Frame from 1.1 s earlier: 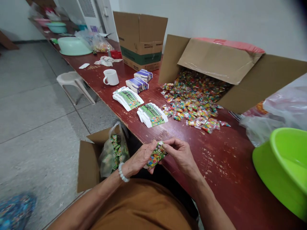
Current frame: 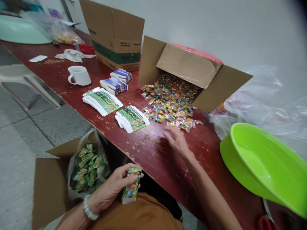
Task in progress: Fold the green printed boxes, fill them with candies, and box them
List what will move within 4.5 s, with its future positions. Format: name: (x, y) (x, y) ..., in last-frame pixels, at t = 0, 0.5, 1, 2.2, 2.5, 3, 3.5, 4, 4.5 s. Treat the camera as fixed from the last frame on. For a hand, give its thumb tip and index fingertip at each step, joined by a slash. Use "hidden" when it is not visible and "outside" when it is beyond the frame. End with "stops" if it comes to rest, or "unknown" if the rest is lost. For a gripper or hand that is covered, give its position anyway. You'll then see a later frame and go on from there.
green printed candy box: (131, 184) (109, 188) (136, 171) (134, 168) (134, 171) (134, 173) (132, 174) stops
clear packet of colorful candies: hidden (168, 134) (141, 153) (136, 157) hidden hidden hidden hidden hidden
left hand: (139, 174)/(141, 170) (113, 193)/(118, 185) (141, 175)/(143, 162) (134, 150)/(144, 158) (138, 153)/(142, 157) (139, 156)/(142, 159) (136, 156)/(141, 157) (132, 149)/(145, 151) (138, 153)/(145, 152)
right hand: (163, 136)/(161, 134) (166, 135)/(164, 133) (144, 150)/(146, 149) (148, 153)/(147, 149) (142, 158)/(142, 157) (141, 160)/(142, 157) (142, 160)/(140, 157) (138, 161)/(137, 162) (132, 178)/(136, 162)

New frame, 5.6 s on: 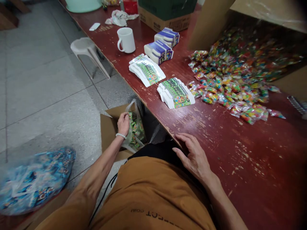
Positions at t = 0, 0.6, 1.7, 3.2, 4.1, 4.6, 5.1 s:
green printed candy box: (179, 96) (178, 94) (197, 139) (190, 141) (190, 137) (191, 129) hidden
left hand: (132, 112)/(135, 109) (177, 103)/(176, 96) (210, 157)/(202, 159) (201, 129)/(191, 121) (197, 118)/(200, 129) (199, 125)/(193, 120) unknown
right hand: (175, 148)/(176, 137) (178, 143)/(176, 138) (208, 129)/(201, 117) (203, 131)/(200, 132) (201, 127)/(195, 129) (207, 103)/(210, 92) (230, 108)/(222, 106)

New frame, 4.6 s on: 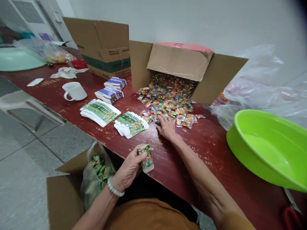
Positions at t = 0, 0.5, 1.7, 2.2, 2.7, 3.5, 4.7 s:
green printed candy box: (146, 158) hidden (148, 169) (147, 169) (148, 170) (149, 169) (149, 171)
clear packet of colorful candies: hidden (174, 123) hidden (151, 154) (153, 154) (152, 158) hidden
right hand: (159, 126)/(157, 117) (173, 125)/(169, 124) (157, 154)/(154, 155) (157, 151)/(154, 151) (157, 151)/(157, 154) (162, 153)/(159, 150) (155, 160)/(152, 157)

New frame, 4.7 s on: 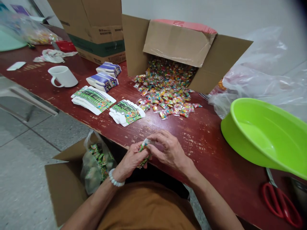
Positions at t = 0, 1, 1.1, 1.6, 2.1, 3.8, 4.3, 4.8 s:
clear plastic bag of green boxes: (97, 164) (97, 164) (97, 164) (97, 164) (97, 164) (97, 164) (89, 174) (89, 172)
left hand: (156, 149)/(151, 154) (146, 142)/(151, 147) (147, 143)/(151, 146) (140, 137)/(152, 138) (144, 142)/(151, 138) unknown

